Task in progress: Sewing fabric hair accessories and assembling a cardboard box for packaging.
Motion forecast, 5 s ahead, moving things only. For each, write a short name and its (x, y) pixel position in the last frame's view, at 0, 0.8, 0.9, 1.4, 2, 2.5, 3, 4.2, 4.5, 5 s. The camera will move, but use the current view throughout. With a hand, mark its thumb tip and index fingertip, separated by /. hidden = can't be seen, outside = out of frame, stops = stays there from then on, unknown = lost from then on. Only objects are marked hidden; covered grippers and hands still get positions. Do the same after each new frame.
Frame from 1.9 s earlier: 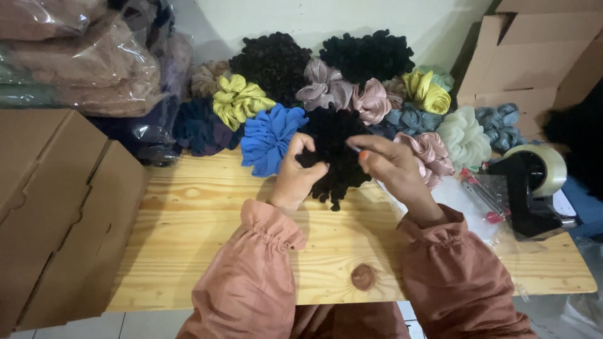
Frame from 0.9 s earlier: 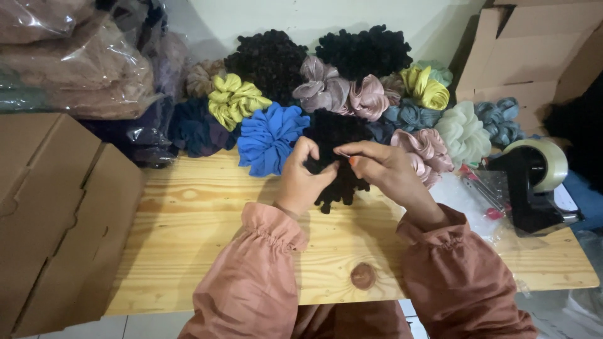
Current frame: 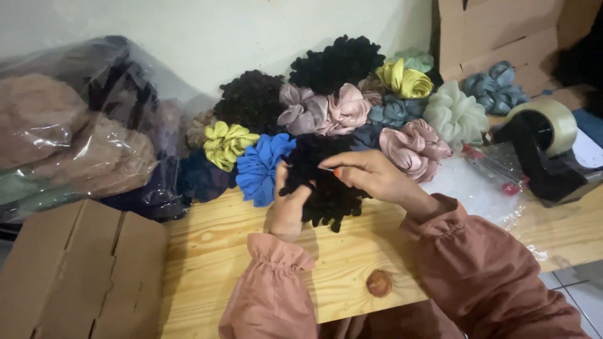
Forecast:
black frilly scrunchie: (325, 184) (314, 180) (312, 179) (319, 180) (321, 181) (326, 183) (329, 183) (326, 182) (323, 185) (330, 187)
left hand: (312, 172)/(295, 156) (281, 169)/(281, 167) (280, 172)/(278, 164) (290, 175)/(283, 161) (312, 176)/(298, 161) (313, 188)/(305, 165) (309, 187)/(299, 168) (316, 182)/(307, 175) (281, 164)/(299, 173) (327, 183)/(311, 178)

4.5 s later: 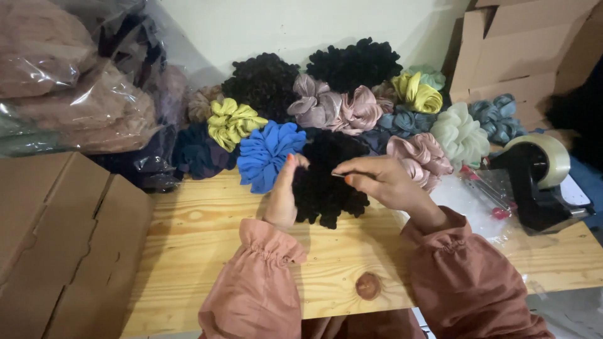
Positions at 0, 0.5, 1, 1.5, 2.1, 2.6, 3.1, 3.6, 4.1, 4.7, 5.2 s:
black-handled thread snips: (340, 175) (343, 172) (354, 158) (342, 166) (350, 160) (343, 174) (349, 169) (351, 159) (347, 167) (353, 161) (343, 172)
left hand: (291, 152)/(307, 165) (332, 179)/(316, 172) (306, 170)/(300, 160) (318, 173)/(307, 158) (307, 169)/(304, 158) (297, 159)/(296, 150) (304, 174)/(298, 158) (306, 179)/(300, 168) (319, 169)/(309, 174) (317, 172)/(297, 136) (317, 165)/(311, 172)
right hand: (347, 177)/(334, 167) (351, 174)/(339, 168) (360, 162)/(348, 159) (351, 170)/(334, 162) (359, 165)/(345, 155) (348, 174)/(334, 169) (354, 170)/(342, 166) (362, 167)/(350, 147) (354, 168)/(341, 155) (359, 165)/(345, 152) (351, 173)/(336, 164)

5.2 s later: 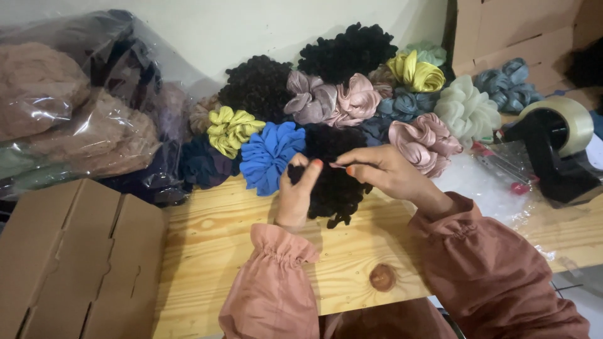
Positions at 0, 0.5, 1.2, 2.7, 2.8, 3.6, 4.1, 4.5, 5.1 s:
black-handled thread snips: (340, 167) (345, 159) (342, 166) (351, 157) (352, 155) (351, 154) (350, 157) (347, 162) (346, 164)
left hand: (317, 162)/(311, 170) (322, 172)/(309, 171) (294, 164)/(297, 161) (318, 168)/(285, 128) (320, 170)/(302, 136) (333, 179)/(316, 176) (321, 172)/(308, 172) (310, 164)/(305, 154) (321, 164)/(305, 169)
right hand: (349, 167)/(332, 160) (349, 158)/(335, 151) (346, 166)/(330, 158) (356, 159)/(341, 151) (358, 159)/(342, 150) (359, 158)/(344, 151) (358, 154)/(342, 147) (355, 160)/(339, 153) (354, 167)/(342, 163)

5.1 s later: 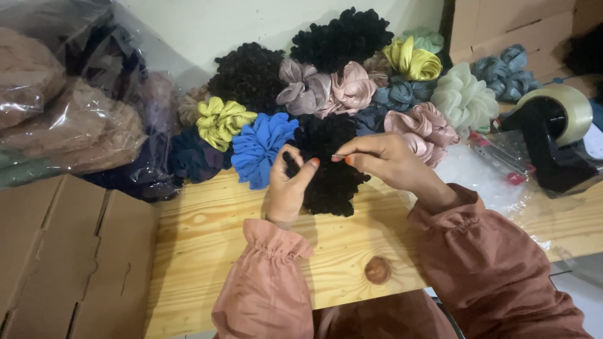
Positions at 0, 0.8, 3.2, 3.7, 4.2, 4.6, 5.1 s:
black frilly scrunchie: (329, 167) (320, 168) (351, 175) stops
black-handled thread snips: (341, 157) (351, 138) hidden (457, 185) stops
foldable cardboard box blank: (511, 26) (511, 26) outside outside outside (215, 68) (229, 146)
left hand: (315, 158)/(298, 163) (282, 149)/(277, 151) unknown
right hand: (349, 160)/(337, 156) (359, 140)/(347, 132) (478, 17)/(492, 15) outside outside outside/(309, 271) (403, 163)/(398, 125)

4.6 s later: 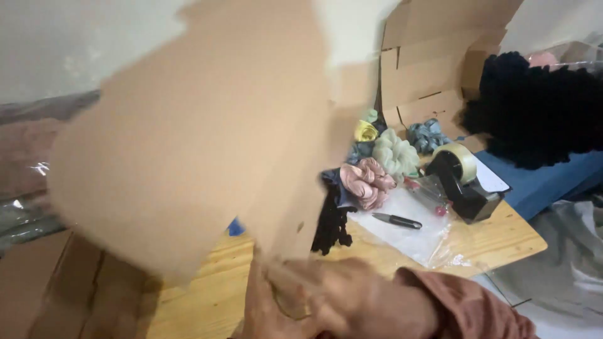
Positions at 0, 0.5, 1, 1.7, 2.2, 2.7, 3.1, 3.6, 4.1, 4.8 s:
black frilly scrunchie: (330, 224) (330, 224) (359, 210) (418, 181) (300, 300) (300, 300) (304, 296) stops
foldable cardboard box blank: (217, 151) (222, 197) (226, 232) (316, 270) (307, 284) (303, 283) (302, 286) (306, 290) (310, 275) (306, 269)
right hand: (300, 318)/(277, 271) (339, 201)/(333, 176) (335, 239)/(325, 209) (435, 232)/(449, 194) (343, 301)/(320, 289) (352, 281)/(318, 278) (395, 338)/(355, 326) outside (375, 268)/(362, 252) (304, 201)/(304, 190)

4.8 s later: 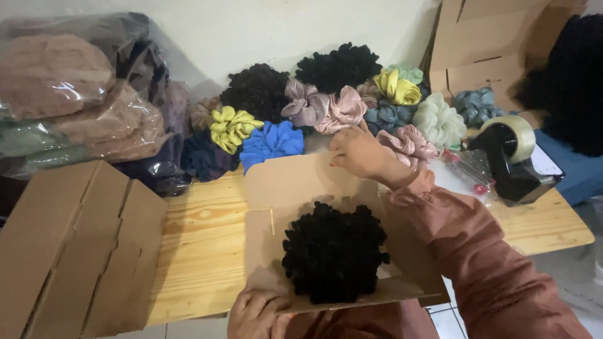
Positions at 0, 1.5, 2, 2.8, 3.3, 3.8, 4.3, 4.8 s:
black frilly scrunchie: (334, 252) (326, 215) (304, 196) stops
foldable cardboard box blank: (330, 231) (323, 201) (320, 204) (320, 202) (319, 203) stops
left hand: (290, 310)/(291, 298) (299, 276)/(292, 275) (299, 279)/(293, 279) (296, 275)/(290, 271) (294, 271)/(284, 278) (291, 280)/(285, 282) (290, 289)/(255, 256) (297, 295)/(290, 253)
right hand: (333, 162)/(333, 151) (376, 226)/(364, 233) (373, 212)/(362, 205) (413, 253)/(395, 229) (425, 248)/(409, 234) (423, 232)/(414, 229) (402, 230)/(399, 224) (390, 237)/(382, 231)

